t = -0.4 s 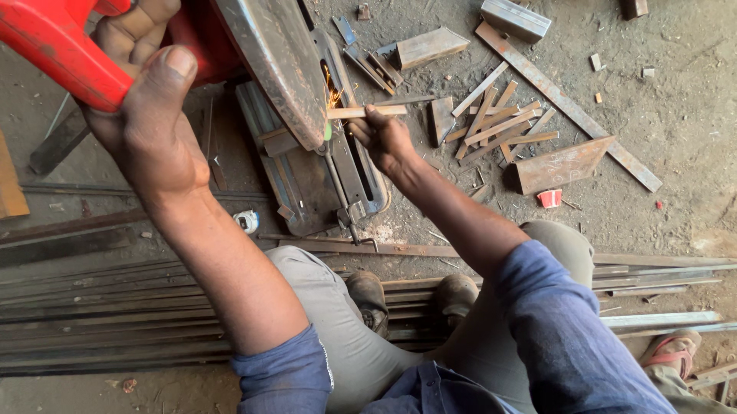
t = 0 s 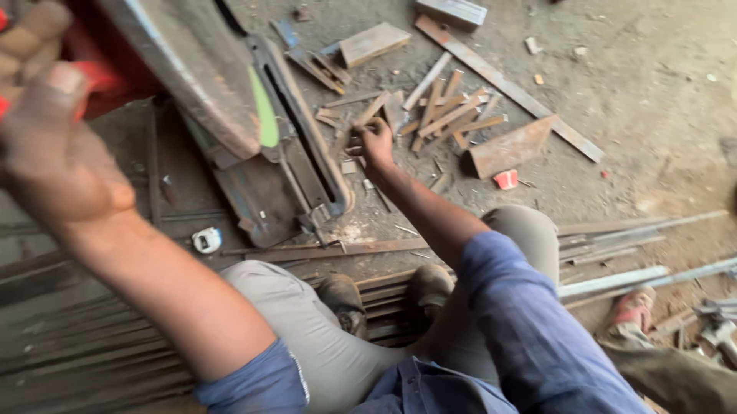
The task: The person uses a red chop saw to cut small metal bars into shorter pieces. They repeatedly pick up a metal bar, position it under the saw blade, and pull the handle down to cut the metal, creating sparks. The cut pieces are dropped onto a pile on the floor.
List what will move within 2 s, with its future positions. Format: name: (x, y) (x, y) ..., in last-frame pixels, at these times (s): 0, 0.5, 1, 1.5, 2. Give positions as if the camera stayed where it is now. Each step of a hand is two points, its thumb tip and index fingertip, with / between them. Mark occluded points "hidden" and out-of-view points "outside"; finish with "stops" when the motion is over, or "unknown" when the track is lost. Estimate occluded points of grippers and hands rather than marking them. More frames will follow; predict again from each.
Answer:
red chop saw: (144, 58) (155, 66) (149, 64) (145, 72) (136, 73)
short flat metal bar: (367, 114) (471, 108) stops
short flat metal bar: hidden (368, 150) (365, 144) (318, 131) (303, 141)
left hand: (71, 81)/(37, 20) (68, 71)/(52, 17) (65, 69)/(32, 48) (83, 79)/(16, 17) (81, 92)/(19, 20)
right hand: (358, 124)/(361, 123) (401, 130)/(403, 126) (376, 173)/(380, 159) (335, 136)/(324, 131) (312, 156)/(296, 138)

